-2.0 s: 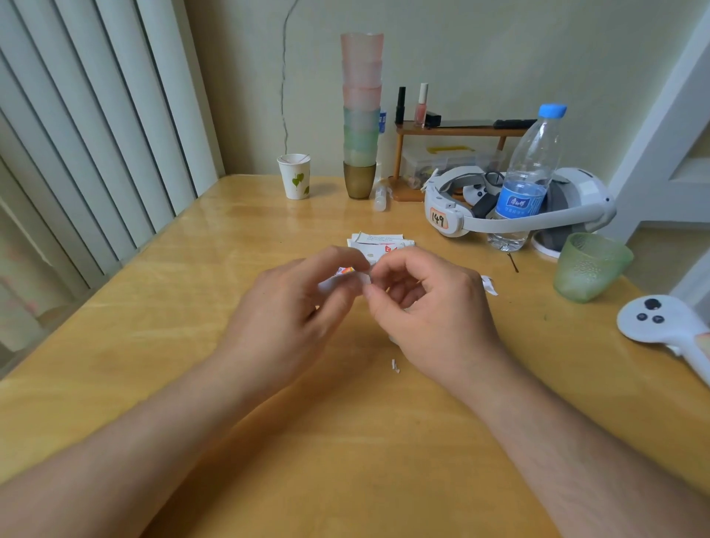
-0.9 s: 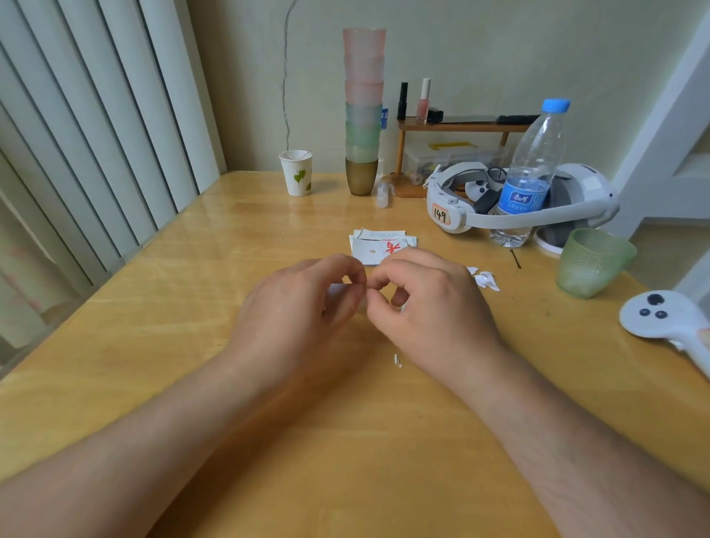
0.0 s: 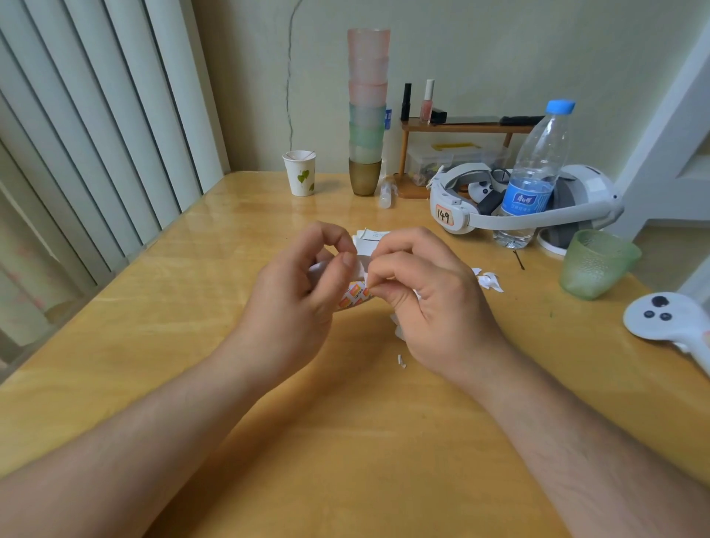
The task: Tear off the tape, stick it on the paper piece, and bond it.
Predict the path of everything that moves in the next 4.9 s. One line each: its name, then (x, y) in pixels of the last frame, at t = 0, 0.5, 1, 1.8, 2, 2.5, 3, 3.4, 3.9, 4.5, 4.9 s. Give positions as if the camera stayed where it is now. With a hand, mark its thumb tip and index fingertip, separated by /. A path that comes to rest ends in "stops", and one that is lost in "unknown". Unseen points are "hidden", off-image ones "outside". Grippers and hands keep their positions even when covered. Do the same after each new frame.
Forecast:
roll of white double-sided tape: (338, 285) (315, 279) (320, 311) (274, 304) stops
small piece of white tape: hidden (372, 295) (393, 266) (379, 251) (373, 253) (367, 252) (366, 256) (371, 267) (369, 270) (385, 272) (386, 270)
left hand: (348, 258)/(350, 267) (328, 265)/(338, 251) (348, 319)/(341, 292) (377, 275)/(391, 251) (381, 273)/(389, 255) (362, 262)/(377, 252) (361, 263)/(377, 260) (352, 279)/(387, 269) (358, 284)/(388, 277) (376, 314)/(409, 280) (379, 315)/(413, 279)
right hand: (378, 279)/(376, 287) (374, 294)/(375, 300) (398, 264)/(394, 260) (381, 258)/(382, 251) (377, 259)/(376, 253) (390, 264)/(373, 247) (383, 260)/(393, 232) (378, 265)/(375, 258) (373, 271)/(372, 262) (388, 274)/(387, 274) (389, 273)/(391, 269)

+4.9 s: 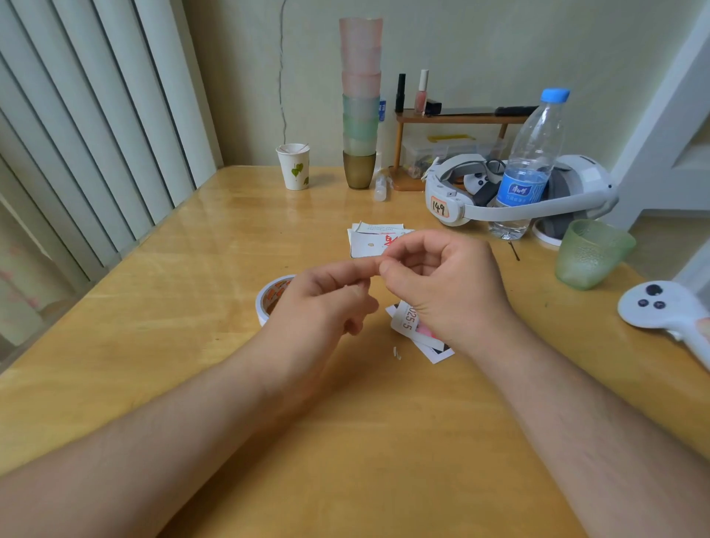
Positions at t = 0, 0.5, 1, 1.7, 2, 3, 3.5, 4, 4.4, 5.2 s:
small piece of white tape: (379, 262) (382, 257) (388, 255) (392, 250) (389, 251) (394, 253) (387, 251) hidden hidden hidden
pink and green paper piece printed 2025-5: (414, 323) (414, 323) (414, 323) (414, 323) (414, 323) (414, 323) (414, 323) (414, 323) (414, 323) (431, 315)
left hand: (373, 307)/(407, 270) (363, 312)/(400, 268) (369, 323)/(412, 267) (369, 330)/(410, 264) (367, 330)/(411, 262) (364, 324)/(405, 267) (362, 317)/(401, 261) (392, 300)/(422, 256) (411, 286)/(434, 249) (391, 294)/(412, 259)
right hand: (383, 265)/(385, 260) (394, 264)/(395, 266) (390, 265)/(389, 263) (398, 259)/(395, 262) (397, 258)/(394, 260) (402, 256)/(400, 264) (415, 244)/(414, 248) (483, 262)/(484, 259) (471, 251)/(499, 278) (420, 290)/(423, 287)

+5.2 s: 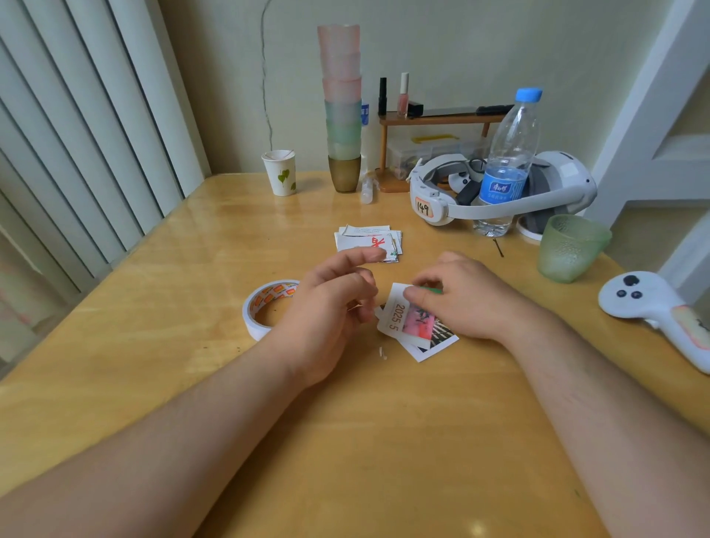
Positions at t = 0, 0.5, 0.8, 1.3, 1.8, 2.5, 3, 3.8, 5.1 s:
pink and green paper piece printed 2025-5: (407, 315) (406, 319) (399, 290) (400, 271) (407, 275) (414, 282) (416, 262) (415, 240) (415, 249)
left hand: (372, 295)/(392, 261) (391, 305)/(399, 266) (391, 303)/(396, 243) (368, 274)/(372, 226) (381, 280)/(387, 250) (409, 305)/(403, 271) (402, 293)/(404, 245) (390, 303)/(394, 213) (342, 235)/(348, 222)
right hand: (405, 290)/(409, 287) (409, 286)/(412, 263) (416, 265)/(414, 252) (408, 257)/(402, 256) (412, 261)/(396, 257) (415, 265)/(403, 267) (422, 239)/(407, 237) (417, 222)/(393, 225) (421, 236)/(411, 232)

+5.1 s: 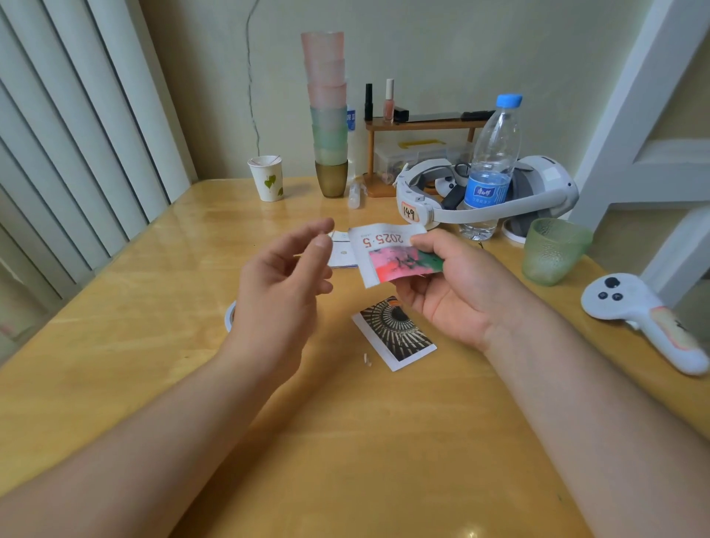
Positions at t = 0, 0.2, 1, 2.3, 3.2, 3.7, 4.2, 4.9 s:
pink and green paper piece printed 2025-5: (395, 254) (394, 254) (403, 243) (395, 263) (400, 260) (379, 281) (377, 281) (383, 292)
left hand: (324, 241)/(330, 228) (314, 240)/(332, 247) (312, 238)/(353, 243) (313, 232)/(375, 244) (316, 233)/(379, 244) (309, 233)/(387, 257) (322, 238)/(389, 264) (310, 236)/(402, 271)
right hand: (404, 241)/(394, 237) (403, 238)/(396, 232) (413, 232)/(408, 226) (402, 244)/(407, 244) (409, 248)/(406, 237) (384, 259)/(367, 246) (379, 270)/(376, 266) (383, 270)/(385, 272)

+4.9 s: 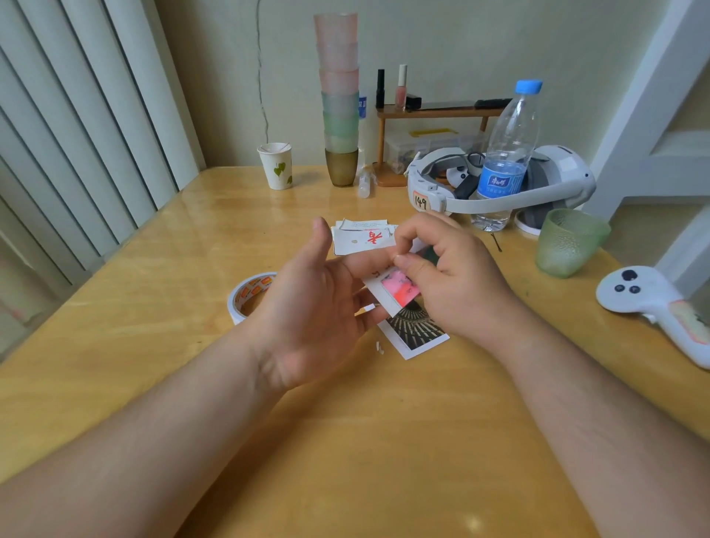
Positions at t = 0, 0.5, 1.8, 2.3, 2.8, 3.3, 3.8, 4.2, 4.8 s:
pink and green paper piece printed 2025-5: (398, 280) (386, 255) (386, 261) (363, 252) (359, 245) (352, 242) hidden hidden hidden
black paper piece with radial pattern and white border: (412, 326) (412, 326) (412, 326) (404, 322) (422, 311) (404, 247) (384, 252) stops
left hand: (326, 222)/(418, 259) (369, 247)/(383, 243) (370, 279)/(354, 230) (337, 264)/(355, 247) (326, 250)/(342, 240) (332, 245)/(352, 242) (346, 243)/(367, 246) (351, 245)/(377, 245) (345, 255)/(370, 245)
right hand: (397, 258)/(401, 260) (408, 245)/(410, 246) (418, 243)/(405, 248) (400, 297)/(379, 287) (415, 291)/(419, 285) (419, 260)/(411, 239) (404, 243)/(407, 245) (403, 247)/(408, 255) (405, 249)/(414, 257)

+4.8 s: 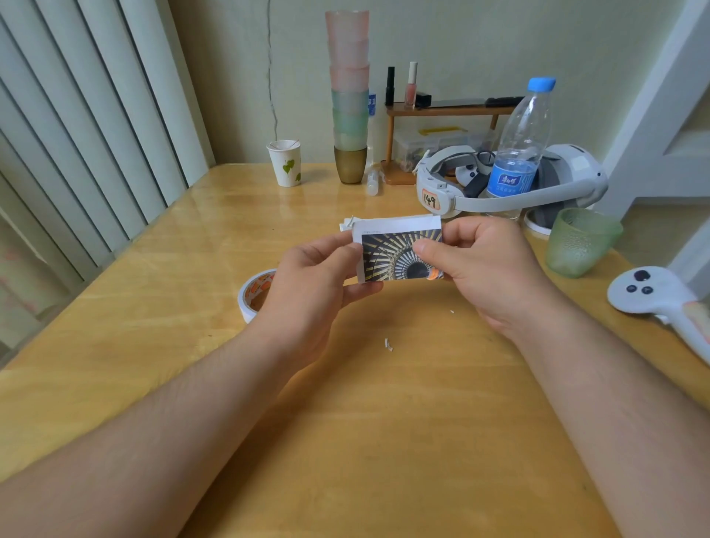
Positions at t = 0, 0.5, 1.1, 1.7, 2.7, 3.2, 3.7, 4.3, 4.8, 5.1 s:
black paper piece with radial pattern and white border: (398, 249) (396, 247) (396, 246) (395, 245) (402, 254) (390, 263) (396, 262) (397, 269) (396, 258) (395, 244)
left hand: (355, 251)/(380, 241) (357, 254)/(378, 240) (357, 255)/(378, 242) (356, 255)/(375, 242) (382, 262)/(392, 253) (382, 260)/(392, 251) (384, 266)/(395, 259) (388, 268)/(393, 268) (373, 269)/(393, 258) (374, 256)/(377, 254)
right hand: (415, 246)/(423, 254) (413, 246)/(421, 247) (412, 245)/(440, 246) (414, 238)/(427, 233) (400, 258)/(395, 253) (396, 263)/(389, 261) (397, 266)/(394, 258) (395, 273)/(384, 259) (408, 251)/(403, 253) (415, 250)/(402, 244)

